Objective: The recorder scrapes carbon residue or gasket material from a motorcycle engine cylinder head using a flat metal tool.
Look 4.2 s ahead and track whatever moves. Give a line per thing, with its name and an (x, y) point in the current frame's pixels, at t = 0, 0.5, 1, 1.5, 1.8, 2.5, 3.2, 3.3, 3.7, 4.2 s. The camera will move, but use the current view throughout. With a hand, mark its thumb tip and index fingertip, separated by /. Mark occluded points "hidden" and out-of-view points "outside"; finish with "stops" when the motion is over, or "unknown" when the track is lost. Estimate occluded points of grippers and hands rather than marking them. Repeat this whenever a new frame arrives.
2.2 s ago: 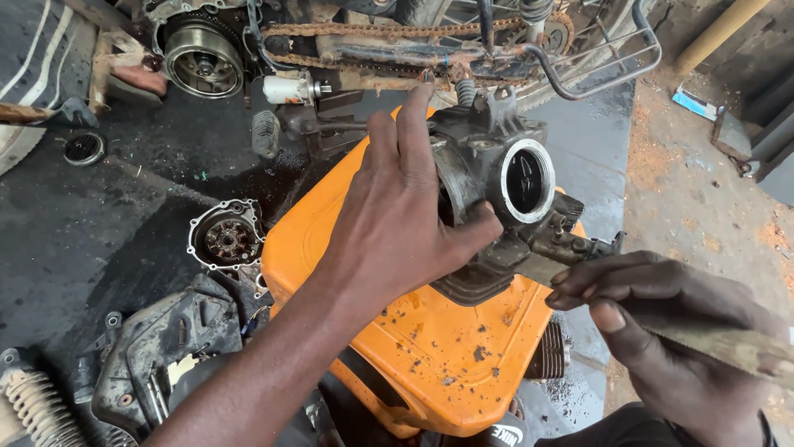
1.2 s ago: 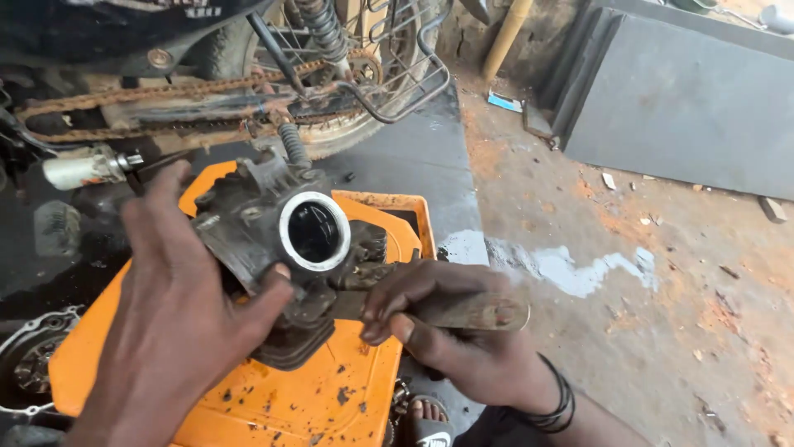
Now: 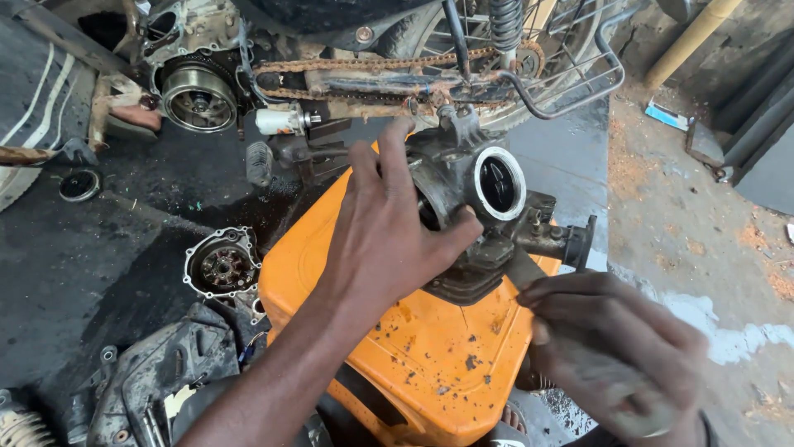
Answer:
dark metal cylinder head: (478, 205) (474, 200) (476, 203) (474, 199) (475, 195) (487, 239) (482, 254) (482, 254) (476, 255) (474, 254)
flat metal scraper blade: (577, 341) (638, 310) (620, 312) (660, 302) (647, 307) (664, 288) (599, 337) (594, 353) (575, 396) (576, 377)
left hand: (469, 222)/(402, 116) (472, 212)/(397, 115) (473, 218)/(402, 120) (471, 207)/(401, 129) (471, 204)/(401, 127) (515, 311)/(447, 188) (472, 303)/(468, 177) (472, 305)/(466, 179) (481, 294)/(457, 178) (475, 287)/(457, 180)
right hand: (534, 317)/(544, 303) (606, 306)/(601, 299) (595, 307)/(591, 316) (666, 316)/(673, 307) (617, 315)/(620, 301) (675, 310)/(667, 286) (613, 358)/(601, 337) (622, 378)/(592, 363) outside/(559, 401) (595, 407)/(557, 392)

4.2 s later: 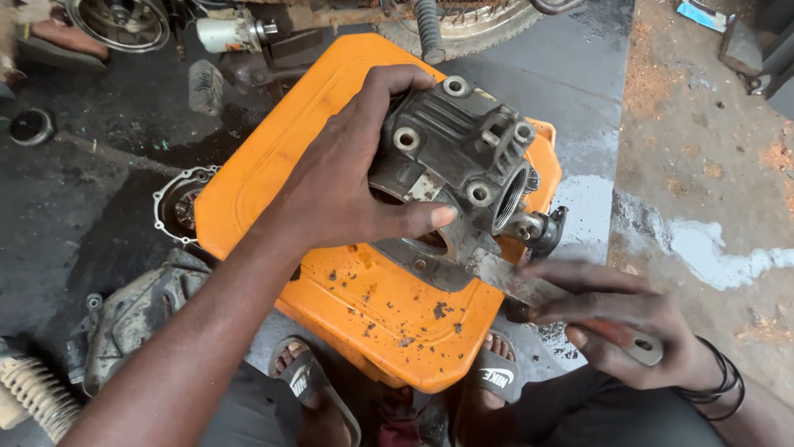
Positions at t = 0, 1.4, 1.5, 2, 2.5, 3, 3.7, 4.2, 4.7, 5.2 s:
dark metal cylinder head: (447, 176) (445, 172) (442, 174) (449, 175) (446, 176) (438, 169) (442, 161) (464, 182) (458, 196) (457, 200)
flat metal scraper blade: (564, 307) (531, 310) (540, 311) (536, 311) (534, 307) (529, 303) (604, 261) (694, 140) (663, 177) (626, 185)
left hand: (448, 216)/(424, 83) (439, 211)/(414, 81) (437, 212)/(412, 85) (442, 215)/(417, 86) (441, 213)/(416, 83) (434, 208)/(405, 76) (435, 224)/(403, 78) (431, 229)/(417, 104) (410, 183)/(414, 131) (415, 180)/(413, 134)
right hand: (582, 337)/(542, 323) (534, 351)/(498, 302) (553, 356)/(512, 305) (547, 357)/(505, 303) (541, 350)/(502, 298) (530, 349)/(496, 290) (613, 274)/(619, 243) outside/(748, 103) (746, 169)/(685, 163) (644, 150)/(629, 119)

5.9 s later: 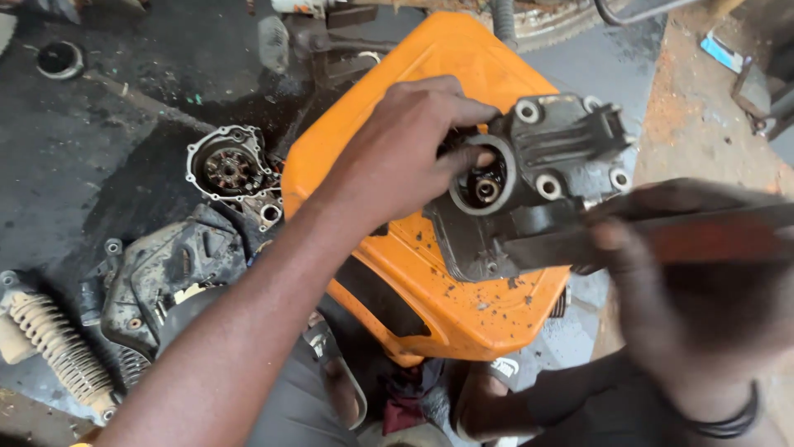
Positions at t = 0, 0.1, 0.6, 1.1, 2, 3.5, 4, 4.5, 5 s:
dark metal cylinder head: (531, 186) (532, 184) (538, 181) (536, 186) (538, 185) (549, 180) stops
flat metal scraper blade: (651, 240) (681, 255) (628, 332) (623, 321) (599, 318) (555, 312) (550, 317) (541, 310) (534, 318)
left hand: (489, 159)/(495, 113) (489, 158)/(497, 114) (477, 155)/(495, 110) (479, 158)/(498, 120) (468, 157)/(514, 98) (537, 240)/(549, 116) (531, 238)/(548, 106) (540, 238)/(556, 104) (535, 239)/(548, 110)
right hand: (618, 227)/(666, 209) (684, 245)/(676, 248) (617, 327)/(631, 316) (624, 326)/(630, 305) (600, 337)/(617, 314) (560, 341)/(571, 291) (553, 348)/(565, 301) (550, 344)/(555, 295) (541, 347)/(547, 300)

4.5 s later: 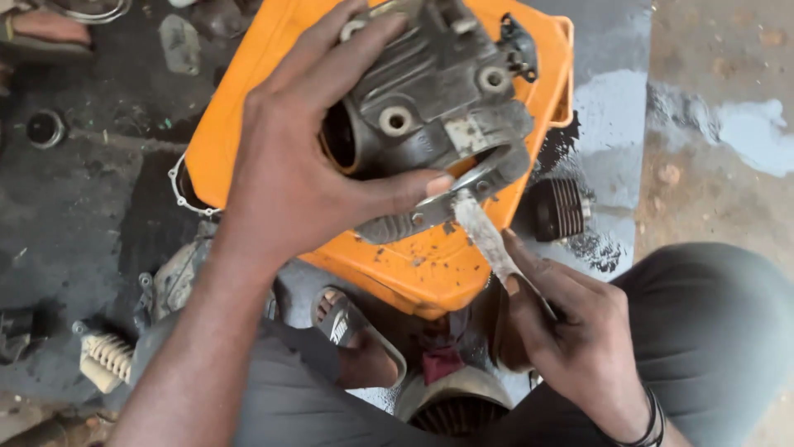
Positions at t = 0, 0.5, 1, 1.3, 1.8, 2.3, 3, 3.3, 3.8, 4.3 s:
flat metal scraper blade: (502, 261) (496, 271) (495, 293) (538, 257) (608, 244) (595, 165) (559, 171) (550, 181) (539, 192) (575, 177)
left hand: (444, 191)/(397, 17) (440, 193)/(392, 29) (432, 199)/(395, 24) (436, 197)/(394, 23) (443, 195)/(396, 32) (441, 189)/(394, 32) (426, 226)/(400, 28) stops
right hand: (522, 295)/(513, 241) (512, 301)/(506, 249) (517, 322)/(503, 282) (558, 286)/(553, 242) (642, 255)/(664, 230) (642, 130)/(627, 134) (549, 175)/(570, 148) (546, 186)/(560, 158) (528, 194)/(543, 175) (567, 178)/(577, 160)

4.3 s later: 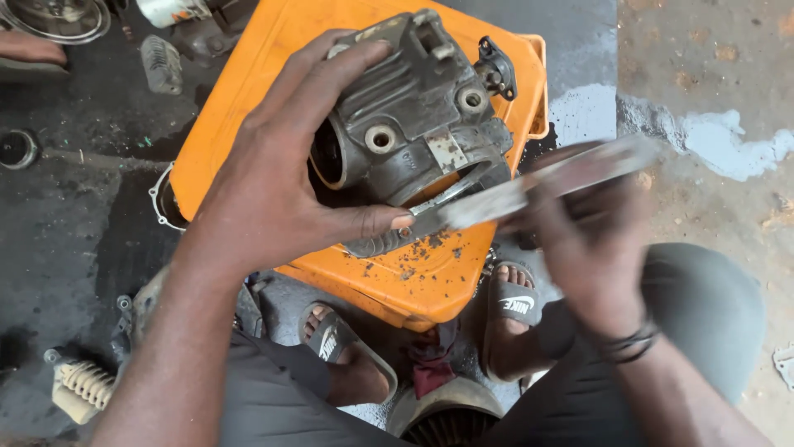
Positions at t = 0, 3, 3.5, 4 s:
dark metal cylinder head: (412, 133) hidden hidden (365, 162)
flat metal scraper blade: (546, 183) (502, 224) (506, 238) (501, 241)
right hand: (538, 184)/(547, 166) (504, 228)/(504, 236) (512, 234)/(518, 221) (499, 238)/(509, 223)

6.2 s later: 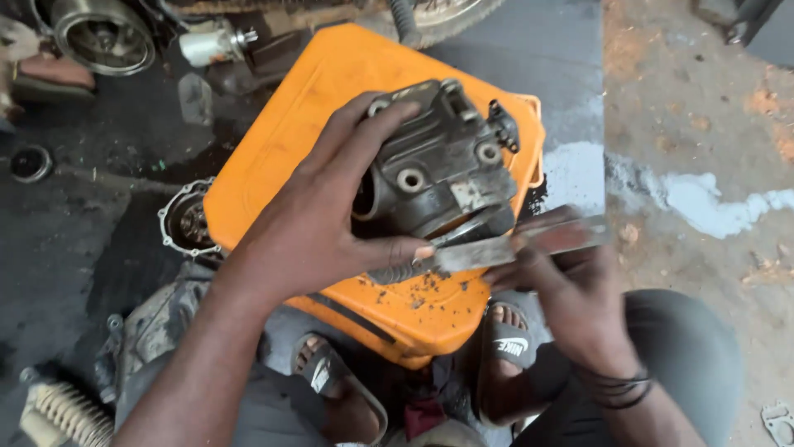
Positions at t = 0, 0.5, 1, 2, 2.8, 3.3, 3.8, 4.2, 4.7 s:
flat metal scraper blade: (521, 246) (506, 267) (508, 258) (502, 297) (486, 294) (479, 293) (447, 291) (528, 279) (509, 274)
left hand: (429, 267)/(412, 106) (427, 266)/(412, 112) (429, 265)/(412, 113) (426, 260)/(416, 125) (428, 254)/(405, 120) (433, 252)/(411, 123) (429, 253)/(409, 126) (426, 254)/(405, 127) (432, 252)/(400, 124)
right hand: (517, 245)/(519, 237) (500, 266)/(500, 257) (505, 255)/(505, 248) (492, 285)/(504, 291) (474, 283)/(488, 288) (470, 282)/(481, 278) (438, 285)/(444, 282) (511, 275)/(509, 263) (492, 264)/(500, 264)

